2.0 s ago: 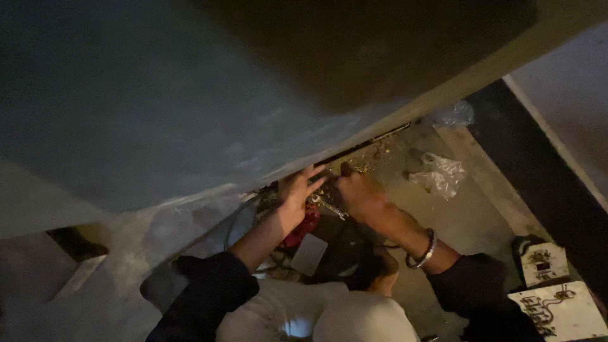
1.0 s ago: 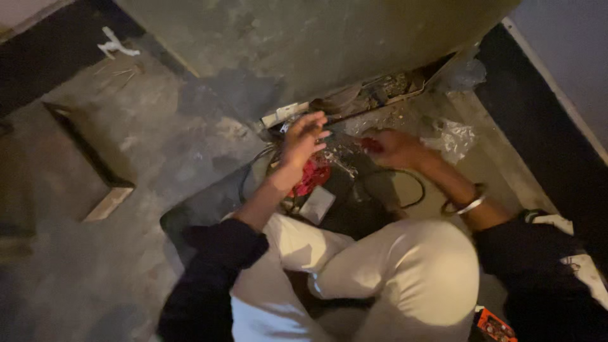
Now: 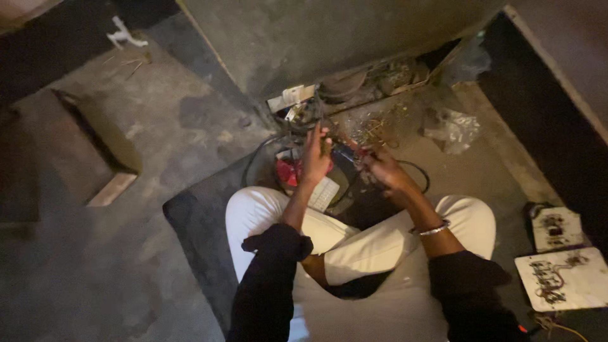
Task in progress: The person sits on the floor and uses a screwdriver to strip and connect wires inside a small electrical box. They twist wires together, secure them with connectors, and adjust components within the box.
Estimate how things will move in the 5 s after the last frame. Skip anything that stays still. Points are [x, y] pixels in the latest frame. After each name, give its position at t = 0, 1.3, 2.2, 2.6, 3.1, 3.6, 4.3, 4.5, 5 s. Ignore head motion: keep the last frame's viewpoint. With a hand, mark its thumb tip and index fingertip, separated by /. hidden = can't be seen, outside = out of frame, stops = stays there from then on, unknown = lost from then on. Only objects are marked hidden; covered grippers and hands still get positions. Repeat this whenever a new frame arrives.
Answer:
red-handled screwdriver: [356, 148] [347, 176] [349, 170] [350, 162] stops
white plug with black cord: [293, 113] [293, 113] [299, 145] [302, 152] [289, 152] [263, 164] stops
left hand: [329, 139]/[319, 122] [311, 173]/[302, 152] [300, 171]/[295, 166] [310, 175]/[303, 169] [295, 174]/[291, 168] [274, 175]/[272, 176] [327, 185]/[324, 169] [330, 187]/[329, 171] [335, 185]/[335, 167]
right hand: [368, 159]/[364, 158] [350, 190]/[350, 187] [352, 189]/[346, 173] [357, 209]/[350, 180] [324, 193]/[324, 186] [345, 180]/[343, 174] [334, 186]/[333, 179] [337, 187]/[338, 175] [361, 170]/[367, 143]

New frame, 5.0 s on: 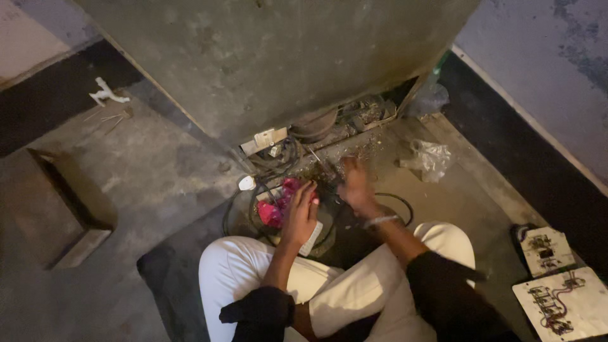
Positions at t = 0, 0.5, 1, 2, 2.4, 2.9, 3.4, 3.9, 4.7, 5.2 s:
left hand: [316, 201]/[314, 183] [328, 199]/[332, 184] [338, 195]/[339, 179] [345, 196]/[343, 180] [359, 203]/[356, 189] [356, 207]/[359, 185] [355, 206]/[356, 189] [355, 206]/[356, 191] [338, 201]/[343, 188] [302, 195]/[303, 173]
right hand: [342, 185]/[344, 158] [375, 135]/[375, 132] [372, 137]/[374, 139] [374, 135]/[374, 136] [373, 131]/[374, 130] [369, 130]/[370, 129] [372, 129]/[371, 124] [371, 128]/[373, 114] [344, 179]/[350, 173] [348, 195]/[350, 189]

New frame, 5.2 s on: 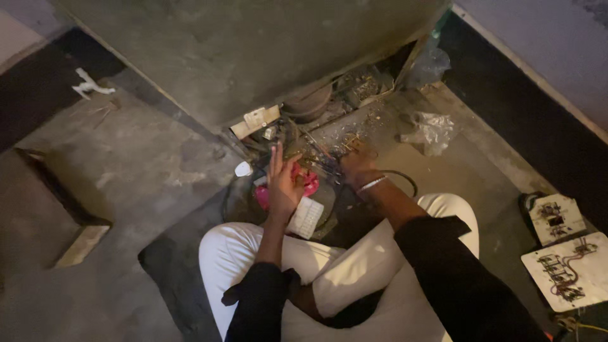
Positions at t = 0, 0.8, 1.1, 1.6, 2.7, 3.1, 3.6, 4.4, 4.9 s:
red-handled screwdriver: [329, 157] [329, 157] [329, 157] [329, 157] [343, 159] [316, 167] [308, 166] [303, 165] [302, 167]
left hand: [298, 177]/[298, 155] [306, 172]/[289, 146] [311, 174]/[296, 149] [284, 139]/[261, 124] [252, 122]/[257, 124] [267, 140]/[272, 132] [269, 130]/[268, 124] [267, 127]/[262, 121] [265, 128]/[261, 119]
right hand: [347, 175]/[349, 169] [343, 178]/[351, 174] [344, 174]/[351, 167] [345, 169]/[350, 162] [362, 170]/[353, 167] [334, 182]/[325, 176] [319, 184]/[311, 167] [312, 182]/[304, 166] [309, 187]/[301, 168]

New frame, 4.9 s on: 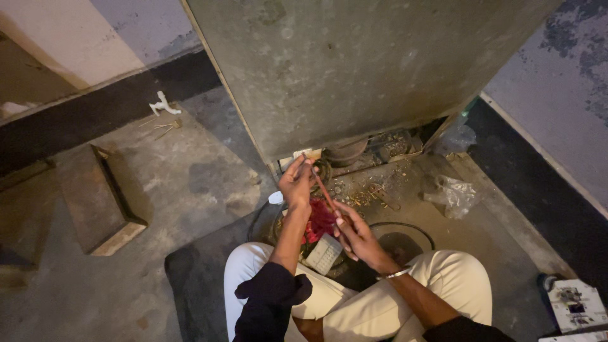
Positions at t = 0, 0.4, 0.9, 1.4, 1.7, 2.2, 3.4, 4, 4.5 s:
red-handled screwdriver: [332, 203] [327, 206] [320, 211] [317, 205] [316, 206] [323, 211] [320, 207] [323, 212] [325, 212]
left hand: [307, 163]/[304, 155] [311, 169]/[308, 165] [314, 188]/[317, 186] [314, 189]/[317, 182] [312, 187]/[318, 180] [313, 186]/[321, 181] [317, 194]/[319, 184] [324, 198]/[321, 183] [329, 201]/[323, 184]
right hand: [339, 222]/[334, 203] [333, 224]/[328, 205] [330, 227]/[324, 207] [323, 221]/[320, 207] [314, 224]/[316, 204] [332, 220]/[324, 218] [326, 224]/[329, 226] [334, 230]/[326, 236] [322, 234]/[335, 225]

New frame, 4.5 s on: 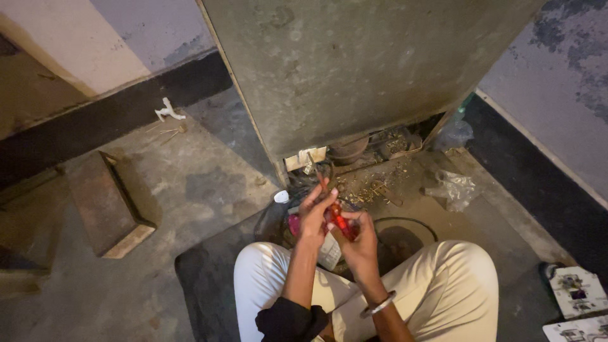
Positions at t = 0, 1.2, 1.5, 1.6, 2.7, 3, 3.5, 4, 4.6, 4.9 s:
red-handled screwdriver: [333, 203] [343, 189] [344, 188] [343, 188] [366, 208] [363, 213] [359, 224] stops
left hand: [336, 194]/[329, 179] [336, 193]/[324, 170] [316, 164]/[311, 156] [316, 159]/[312, 154] [313, 153]/[313, 155] [312, 154]/[318, 152] [314, 153]/[316, 153] [314, 161]/[315, 160] [310, 171]/[317, 168] [304, 165]/[315, 168]
right hand: [332, 223]/[344, 214] [349, 209]/[346, 206] [350, 205]/[343, 200] [349, 204]/[342, 200] [360, 220]/[366, 214] [362, 220]/[366, 210] [356, 212]/[360, 207] [350, 214]/[354, 210] stops

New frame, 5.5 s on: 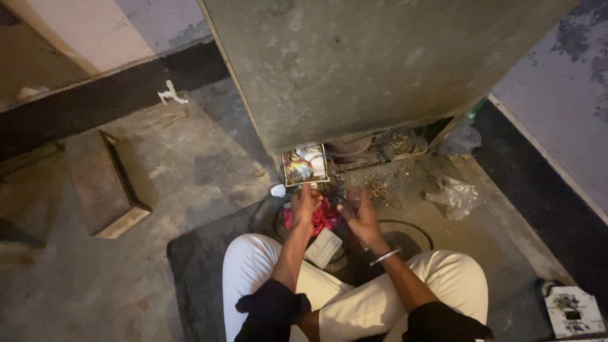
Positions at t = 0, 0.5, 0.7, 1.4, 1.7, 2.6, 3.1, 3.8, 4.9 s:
small cream electrical box: [305, 165] [303, 177] [302, 177] [307, 175] [307, 174] [304, 173] [304, 172] [303, 171] [300, 177]
left hand: [307, 184]/[314, 191] [301, 203]/[306, 210] [301, 206]/[304, 209] [309, 208]/[307, 208] [309, 207]/[308, 205] [310, 206]/[308, 205] [310, 207]/[309, 204] [306, 207]/[310, 205] [323, 216]/[318, 215]
right hand: [341, 209]/[352, 192] [327, 220]/[324, 209] [324, 223]/[321, 209] [327, 216]/[328, 205] [321, 228]/[321, 201] [321, 229]/[318, 199] [321, 230]/[320, 199] [321, 230]/[320, 198] [331, 214]/[327, 210]

